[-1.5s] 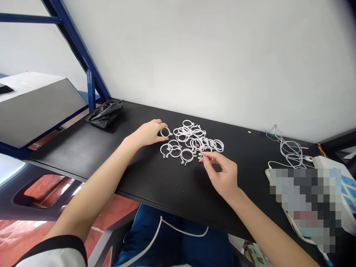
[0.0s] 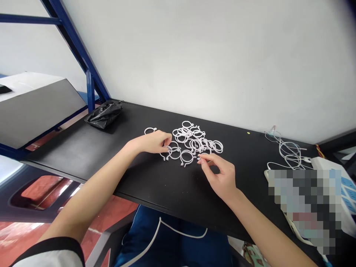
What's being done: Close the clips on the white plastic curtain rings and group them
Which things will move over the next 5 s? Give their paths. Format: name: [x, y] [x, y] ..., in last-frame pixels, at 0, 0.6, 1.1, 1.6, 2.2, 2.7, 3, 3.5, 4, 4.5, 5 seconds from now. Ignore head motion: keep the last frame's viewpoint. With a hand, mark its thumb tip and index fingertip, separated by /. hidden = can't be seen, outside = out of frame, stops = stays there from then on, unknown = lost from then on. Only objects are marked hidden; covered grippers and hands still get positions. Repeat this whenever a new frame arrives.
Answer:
white plastic curtain ring: [165, 151] [177, 146] [182, 145] [188, 150] [190, 152] stops
left hand: [165, 149]/[166, 147] [188, 147]/[180, 146] [187, 141]/[191, 138] [187, 146]/[192, 146] [187, 142]/[192, 143] [191, 143]/[197, 145] [192, 145]/[198, 145] [194, 144]/[196, 147] [195, 144]/[196, 149] [195, 144]/[196, 149] [194, 143]/[197, 146]

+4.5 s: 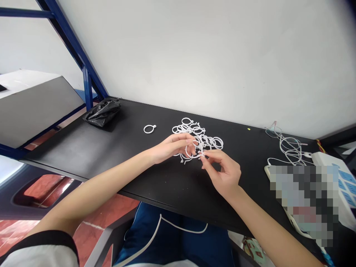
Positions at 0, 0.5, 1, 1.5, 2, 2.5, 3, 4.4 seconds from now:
left hand: [195, 140]/[196, 145] [194, 139]/[197, 142] [194, 147]/[200, 138] [194, 145]/[201, 140] [194, 144]/[202, 141] [194, 142]/[202, 141] [194, 143]/[197, 141] [198, 160]/[199, 143]

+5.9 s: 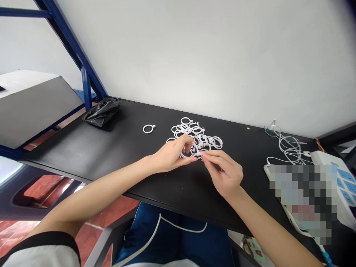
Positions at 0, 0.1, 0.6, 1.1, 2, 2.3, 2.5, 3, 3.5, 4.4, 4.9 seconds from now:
white plastic curtain ring: [189, 150] [189, 150] [189, 149] [179, 135] [148, 127] [148, 127] [147, 126] [151, 126] [150, 126] [151, 129] [152, 131]
left hand: [197, 160]/[194, 144] [197, 160]/[194, 144] [197, 160]/[193, 145] [186, 139]/[181, 132] [154, 127]/[147, 123] [150, 130]/[146, 124] [149, 130]/[147, 124] [156, 129]/[153, 126] [153, 129]/[152, 123] [166, 128]/[165, 121] [172, 143]/[174, 140]
right hand: [205, 159]/[200, 157] [204, 158]/[200, 157] [204, 158]/[201, 156] [208, 155]/[204, 154] [210, 153]/[204, 153] [208, 154]/[203, 154] stops

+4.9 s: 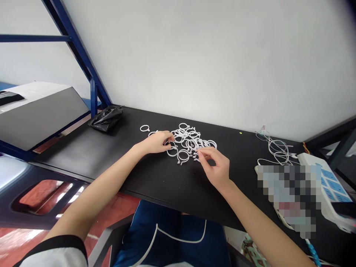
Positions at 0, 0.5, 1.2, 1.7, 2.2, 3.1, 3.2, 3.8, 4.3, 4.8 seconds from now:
white plastic curtain ring: [172, 151] [172, 151] [172, 151] [172, 151] [173, 149] [176, 143] [176, 143] [178, 143] [177, 144] [178, 140]
left hand: [170, 145]/[172, 143] [150, 133]/[152, 132] [145, 131]/[146, 128] [147, 130]/[151, 127] [172, 146]/[172, 145] [178, 143]/[175, 138] [178, 143]/[176, 138] [177, 143]/[177, 135] [177, 142]/[177, 134] [177, 138]/[175, 135]

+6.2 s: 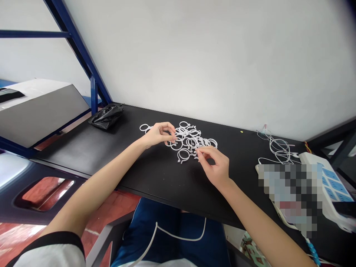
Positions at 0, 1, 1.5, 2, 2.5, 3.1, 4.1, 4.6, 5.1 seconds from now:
white plastic curtain ring: [176, 143] [177, 143] [187, 155] [190, 160] [194, 155] [197, 153] [193, 154] [192, 153] [191, 149]
left hand: [178, 139]/[174, 134] [177, 143]/[172, 137] [188, 157]/[184, 150] [191, 157]/[188, 152] [192, 150]/[189, 149] [193, 158]/[196, 144] [194, 159]/[194, 151] [194, 157]/[195, 152] [193, 154]/[195, 148]
right hand: [200, 153]/[195, 154] [200, 153]/[196, 154] [194, 155]/[194, 149] [189, 164]/[189, 156] [189, 161]/[189, 151] [193, 159]/[194, 145] [191, 161]/[188, 147] [191, 160]/[188, 147] [196, 157]/[191, 145]

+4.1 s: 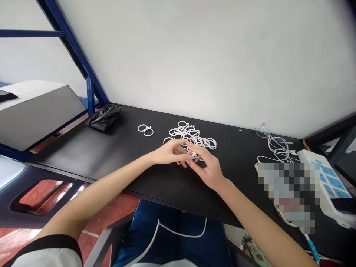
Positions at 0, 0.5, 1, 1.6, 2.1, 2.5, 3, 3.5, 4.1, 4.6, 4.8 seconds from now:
white plastic curtain ring: [192, 154] [191, 153] [190, 150] [189, 146] [189, 145] [187, 147] [185, 146] [185, 149] stops
left hand: [193, 159]/[193, 151] [193, 157]/[194, 153] [192, 154]/[194, 148] [191, 155]/[189, 140] [190, 155]/[189, 140] [192, 159]/[189, 142] [192, 156]/[191, 141] [190, 157]/[189, 142] stops
right hand: [190, 161]/[187, 148] [191, 161]/[187, 147] [195, 157]/[190, 145] [198, 153]/[195, 143] [201, 152]/[197, 149] [198, 154]/[196, 153] [198, 153]/[194, 151] [197, 155]/[194, 155] stops

